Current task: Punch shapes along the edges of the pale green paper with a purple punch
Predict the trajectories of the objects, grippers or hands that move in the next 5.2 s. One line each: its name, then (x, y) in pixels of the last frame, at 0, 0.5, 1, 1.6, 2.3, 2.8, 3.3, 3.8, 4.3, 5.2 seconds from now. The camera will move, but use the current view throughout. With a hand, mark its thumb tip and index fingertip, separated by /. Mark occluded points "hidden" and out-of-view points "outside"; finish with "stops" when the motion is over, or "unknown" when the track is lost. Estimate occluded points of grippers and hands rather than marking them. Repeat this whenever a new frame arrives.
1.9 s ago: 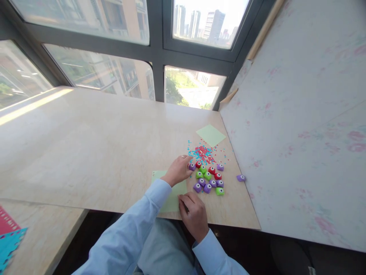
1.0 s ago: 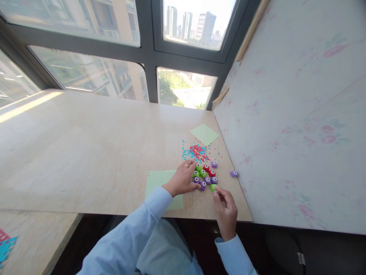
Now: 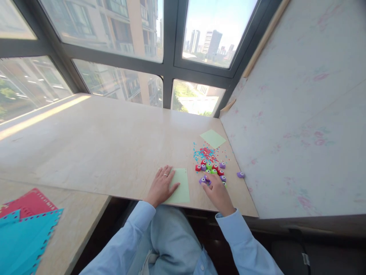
purple paper punch: (202, 180) (196, 187) (189, 179) (189, 178) (190, 178) (190, 177) stops
left hand: (178, 183)/(176, 171) (177, 190)/(176, 176) (181, 199)/(177, 177) (185, 207)/(182, 180) (182, 201)/(183, 187) (183, 201)/(185, 185) (188, 202)/(186, 182) (190, 211)/(186, 185) (191, 213)/(187, 185) (193, 203)/(187, 184)
right hand: (204, 182)/(203, 173) (198, 188)/(194, 181) (193, 180)/(187, 175) (192, 182)/(188, 174) (192, 180)/(190, 173) stops

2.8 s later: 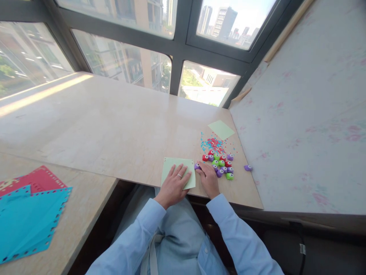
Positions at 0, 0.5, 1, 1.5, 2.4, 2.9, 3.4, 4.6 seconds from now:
left hand: (188, 188)/(191, 173) (194, 190)/(192, 171) (196, 198)/(192, 173) (197, 200)/(194, 173) (199, 191)/(194, 172) (197, 188)/(194, 173) (197, 187)/(194, 173) unknown

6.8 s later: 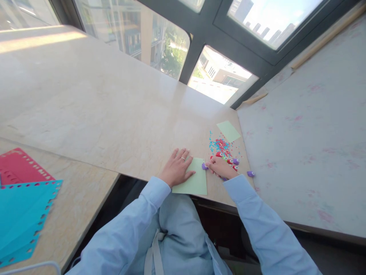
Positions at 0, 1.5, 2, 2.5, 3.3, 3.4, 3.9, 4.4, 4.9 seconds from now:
purple paper punch: (205, 167) (209, 169) (218, 175) (198, 196) (173, 178) (173, 177) (165, 161) (168, 160) (170, 160)
left hand: (195, 172)/(192, 157) (194, 171)/(192, 157) (192, 164)/(190, 155) (205, 192)/(200, 195) (180, 178)/(172, 166) (176, 174)/(168, 165) (170, 163)/(166, 156) (166, 162)/(167, 156) (168, 163)/(170, 158)
right hand: (207, 164)/(210, 168) (209, 170)/(208, 168) (221, 174)/(214, 171) (199, 196)/(193, 195) (212, 178)/(209, 162) (210, 181)/(207, 167) (192, 198)/(191, 184) (189, 194)/(187, 188) (196, 191)/(191, 186)

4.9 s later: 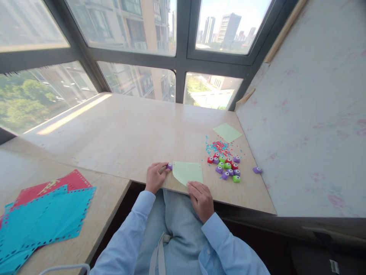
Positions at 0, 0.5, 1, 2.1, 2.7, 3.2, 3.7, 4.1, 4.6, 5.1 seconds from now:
left hand: (168, 169)/(169, 164) (169, 169)/(170, 164) (172, 167)/(172, 162) (174, 165)/(174, 163) (174, 166)/(174, 163) (173, 167)/(175, 163) (173, 167)/(174, 163) (171, 165)/(169, 158) (174, 162)/(164, 167) (175, 164)/(165, 166)
right hand: (191, 190)/(186, 185) (188, 192)/(183, 189) (186, 193)/(185, 182) (185, 174)/(182, 167) (185, 174)/(183, 167) (185, 173)/(183, 167) (185, 174)/(183, 167) (186, 171)/(185, 161) (199, 164)/(194, 163) (200, 165)/(197, 165)

